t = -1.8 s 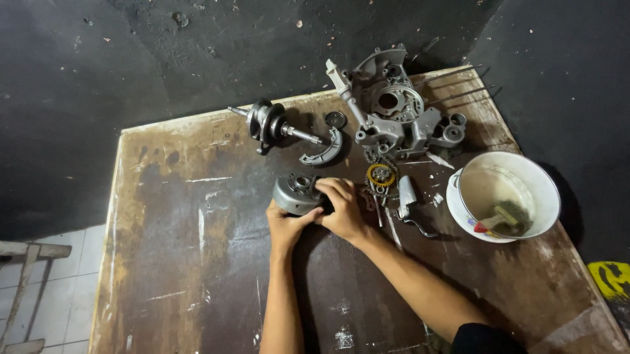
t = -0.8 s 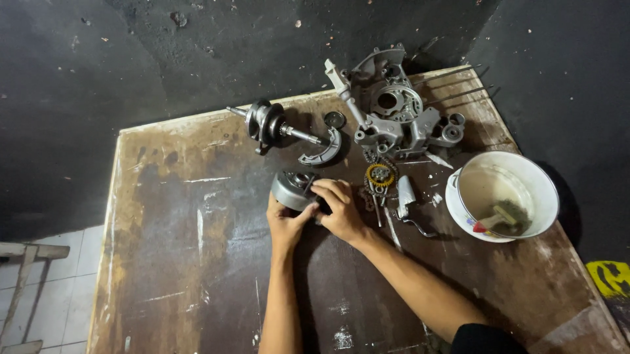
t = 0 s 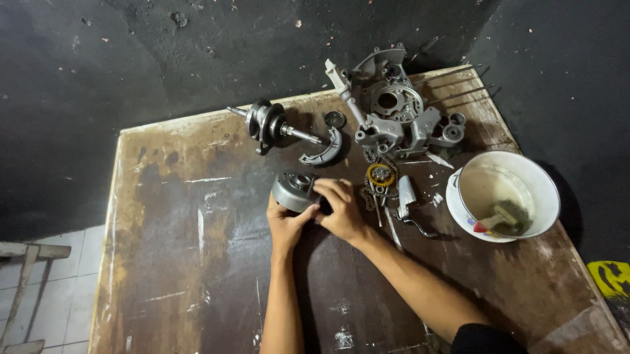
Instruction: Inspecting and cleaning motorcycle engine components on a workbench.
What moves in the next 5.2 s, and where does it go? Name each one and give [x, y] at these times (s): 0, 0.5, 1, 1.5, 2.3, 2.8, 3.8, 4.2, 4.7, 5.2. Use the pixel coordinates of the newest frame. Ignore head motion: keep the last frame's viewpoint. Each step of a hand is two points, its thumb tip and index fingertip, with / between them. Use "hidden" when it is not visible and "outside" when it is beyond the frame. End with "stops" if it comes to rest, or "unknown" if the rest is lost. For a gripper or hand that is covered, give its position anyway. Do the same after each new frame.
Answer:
left hand: [317, 207]/[302, 189] [316, 206]/[300, 188] [316, 206]/[302, 193] [298, 200]/[299, 191] [304, 202]/[299, 195] [299, 203]/[296, 196] [291, 200]/[292, 196] [292, 200]/[292, 197] [290, 200]/[290, 193] [287, 199]/[289, 192]
right hand: [310, 207]/[316, 187] [310, 209]/[315, 182] [312, 216]/[313, 190] [314, 213]/[317, 181] [317, 211]/[313, 187] [305, 226]/[310, 193] [308, 219]/[312, 184] stops

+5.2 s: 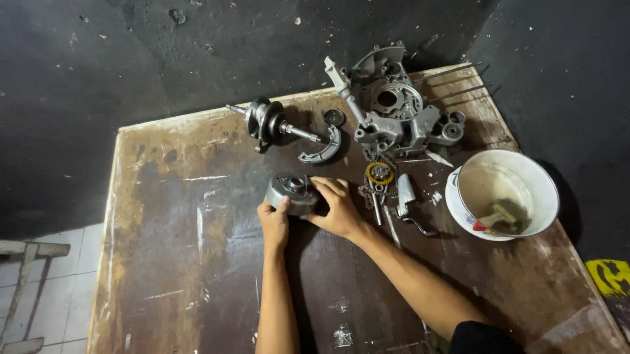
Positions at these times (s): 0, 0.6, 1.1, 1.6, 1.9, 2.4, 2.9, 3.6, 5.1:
left hand: [286, 197]/[288, 190] [286, 197]/[286, 189] [301, 201]/[290, 183] [297, 201]/[288, 189] stops
right hand: [305, 216]/[309, 182] [307, 216]/[309, 181] [308, 210]/[313, 182] [302, 216]/[313, 183] [305, 220]/[311, 184] [305, 221]/[310, 184] [305, 230]/[309, 190] [303, 220]/[312, 185] [305, 223]/[309, 189]

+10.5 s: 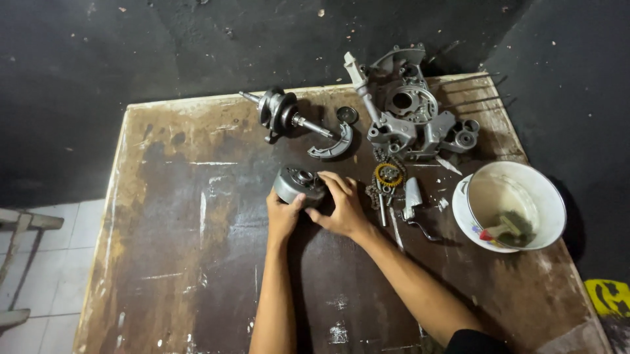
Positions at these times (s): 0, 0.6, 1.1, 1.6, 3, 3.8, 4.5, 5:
dark folded sandpaper: [325, 199] [323, 201] [322, 200] [325, 198] [321, 203] [324, 193] [313, 189] [310, 185]
left hand: [303, 194]/[295, 179] [302, 193]/[294, 178] [305, 194]/[294, 177] [304, 193]/[295, 176] [312, 203]/[300, 180] [279, 181]/[296, 178] [281, 183]/[296, 182] [283, 185]/[296, 182]
right hand: [308, 211]/[322, 174] [309, 215]/[316, 179] [311, 215]/[319, 184] [309, 210]/[321, 175] [316, 215]/[317, 193] [315, 201]/[320, 178] [309, 216]/[311, 185] [304, 210]/[309, 177]

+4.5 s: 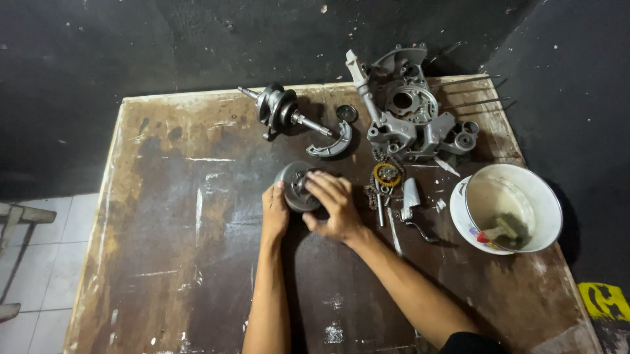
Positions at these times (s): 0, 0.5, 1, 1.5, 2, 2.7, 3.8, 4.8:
dark folded sandpaper: [311, 189] [309, 185] [308, 194] [309, 189] [311, 193] [316, 197] [317, 203] hidden
right hand: [306, 216]/[309, 184] [302, 210]/[308, 177] [302, 218]/[305, 188] [301, 212]/[308, 179] [303, 214]/[312, 185] [307, 205]/[315, 181] [303, 215]/[310, 197] [492, 178]/[504, 166]

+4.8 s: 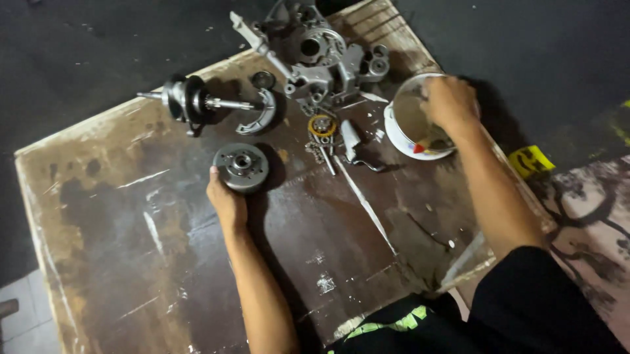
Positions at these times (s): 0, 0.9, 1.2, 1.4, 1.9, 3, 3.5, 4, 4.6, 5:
round metal flywheel: [240, 166] [251, 164] [250, 163] [249, 163] [248, 164] [247, 165] [269, 139] [269, 136] [257, 154] [252, 157]
dark folded sandpaper: hidden [420, 125] [427, 118] [447, 94] [416, 128] [449, 81] [347, 104] [283, 142] [270, 155] [267, 174]
left hand: [212, 168]/[231, 159] [222, 163]/[240, 154] [221, 161]/[240, 153] [221, 162]/[240, 153] [219, 162]/[236, 154] [219, 164]/[237, 156] [239, 132]/[262, 128] [237, 132]/[264, 131] [223, 153]/[250, 149] [218, 158]/[243, 154]
right hand: [420, 103]/[427, 89] [425, 124]/[421, 113] [422, 128]/[417, 117] [442, 99]/[447, 92] [423, 139]/[416, 135] [449, 83]/[447, 70] [348, 108]/[347, 100] [282, 160]/[282, 136] [268, 184]/[265, 150] [265, 191]/[261, 172]

